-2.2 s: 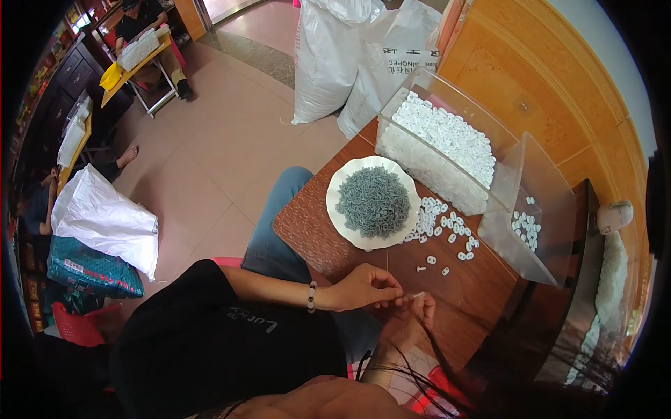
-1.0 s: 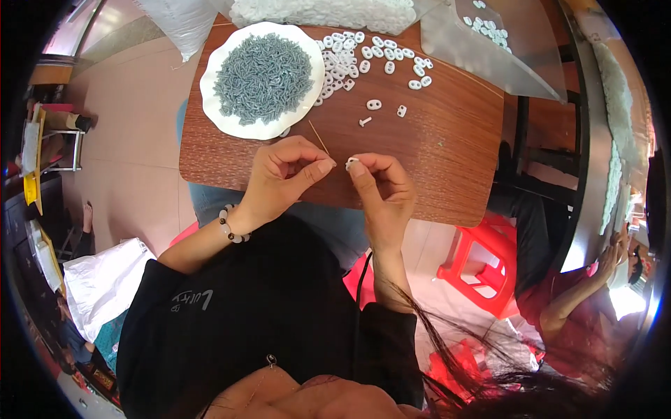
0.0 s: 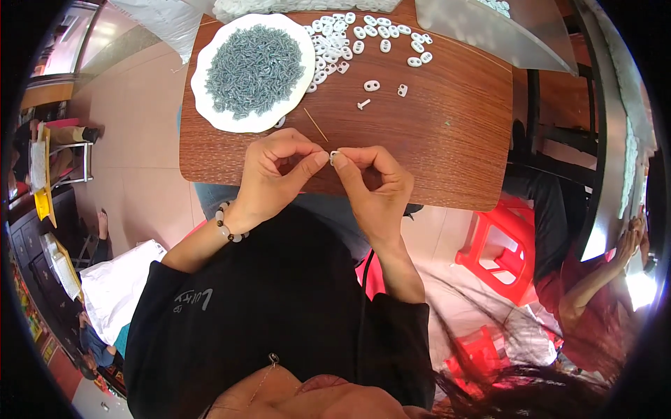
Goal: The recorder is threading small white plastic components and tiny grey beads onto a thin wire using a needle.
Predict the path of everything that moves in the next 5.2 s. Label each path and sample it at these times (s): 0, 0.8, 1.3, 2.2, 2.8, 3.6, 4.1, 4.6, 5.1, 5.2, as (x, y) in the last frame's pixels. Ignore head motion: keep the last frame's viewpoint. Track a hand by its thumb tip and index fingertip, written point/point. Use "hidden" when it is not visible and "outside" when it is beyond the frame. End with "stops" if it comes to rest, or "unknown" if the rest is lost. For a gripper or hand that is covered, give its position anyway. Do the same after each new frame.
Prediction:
left hand: (322, 159)/(323, 158) (321, 156)/(324, 162) (317, 157)/(318, 161) (323, 157)/(323, 161) (322, 143)/(330, 158) (324, 155)/(329, 157) (322, 157)/(321, 158) (325, 158)/(324, 159) (323, 143)/(332, 156) (323, 143)/(332, 157)

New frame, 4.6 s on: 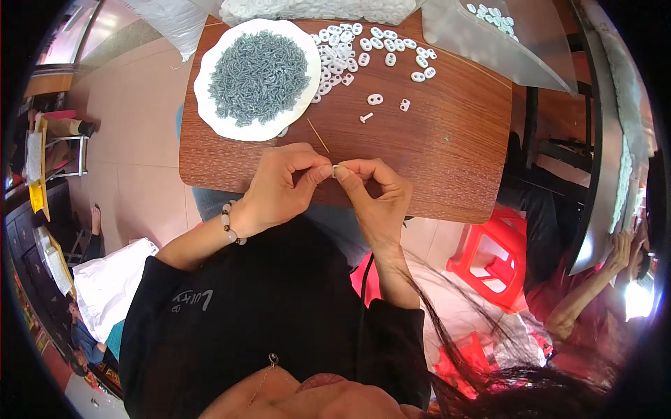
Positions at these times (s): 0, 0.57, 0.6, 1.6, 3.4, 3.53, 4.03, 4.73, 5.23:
small white two-hole plastic insert: (335, 171) (340, 163) (340, 163) (404, 128) (452, 102) stops
bunch of loose white plastic pieces: (354, 52) (354, 52) (354, 52) (354, 52) (344, 68) (341, 78) (356, 100) stops
left hand: (327, 170)/(325, 170) (326, 155)/(333, 168) (325, 156)/(333, 169) (299, 164)/(305, 169) (321, 161)/(319, 162) (321, 160)/(319, 161) (321, 159)/(318, 160) (318, 154)/(315, 158) (314, 149)/(310, 153)
right hand: (342, 172)/(344, 168) (347, 165)/(348, 163) (347, 165)/(348, 163) (412, 124)/(409, 123) (348, 67)/(332, 41) (360, 88)/(342, 60) (415, 97)/(410, 87) (371, 91)/(374, 82) (386, 90)/(388, 78)

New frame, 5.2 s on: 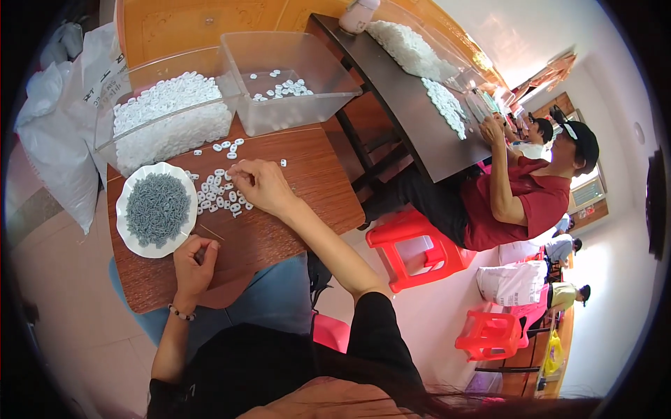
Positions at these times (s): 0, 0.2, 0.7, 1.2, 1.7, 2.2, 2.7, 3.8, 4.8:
small white two-hole plastic insert: hidden (238, 195) (248, 222) (239, 247) (236, 256) (232, 259) (231, 255) (231, 260) (231, 252)
left hand: (214, 243)/(214, 249) (213, 247)/(214, 252) (222, 264)/(224, 267) (228, 259)/(233, 264) (227, 260)/(229, 263) (226, 260)/(225, 262) (223, 258)/(225, 261) (227, 262)/(227, 265) (214, 249)/(225, 263)
right hand: (237, 179)/(235, 171) (242, 199)/(240, 190) (251, 223)/(247, 218) (244, 248)/(239, 242) (242, 256)/(237, 249) (238, 259)/(234, 253) (236, 256)/(233, 251) (237, 260)/(233, 256) (235, 253)/(232, 249)

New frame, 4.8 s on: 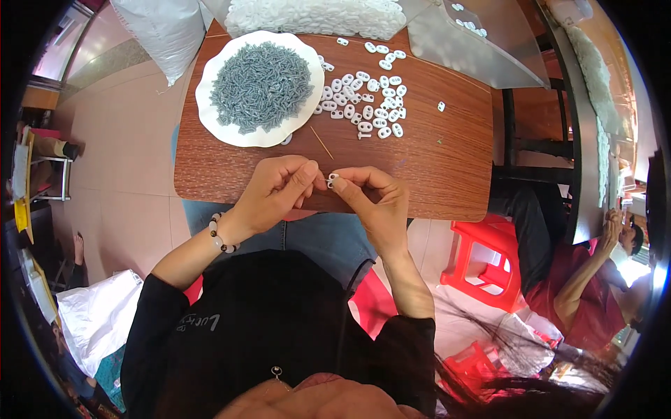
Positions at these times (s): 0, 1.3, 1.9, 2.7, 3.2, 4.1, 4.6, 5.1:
small white two-hole plastic insert: (332, 180) (378, 186) (381, 181) (356, 182) (353, 181) (346, 189) (344, 202) (340, 206)
white oval plastic shell: hidden hidden (347, 133) (334, 174) (334, 174) (337, 186) (337, 200) (334, 204)
tiny grey spring: (325, 179) (371, 184) (373, 178) (346, 179) (344, 179) hidden hidden hidden
left hand: (314, 168)/(318, 189) (343, 117)/(349, 107) (351, 127)/(356, 131) (331, 172)/(340, 167) (332, 173)/(341, 167) (332, 182)/(337, 181) (337, 197)/(342, 197) (336, 204)/(341, 206)
right hand: (338, 184)/(336, 176) (380, 191)/(382, 183) (385, 185)/(385, 176) (363, 186)/(361, 178) (359, 184)/(358, 177) (348, 198)/(349, 178) (345, 213)/(340, 183) (340, 216)/(337, 190)

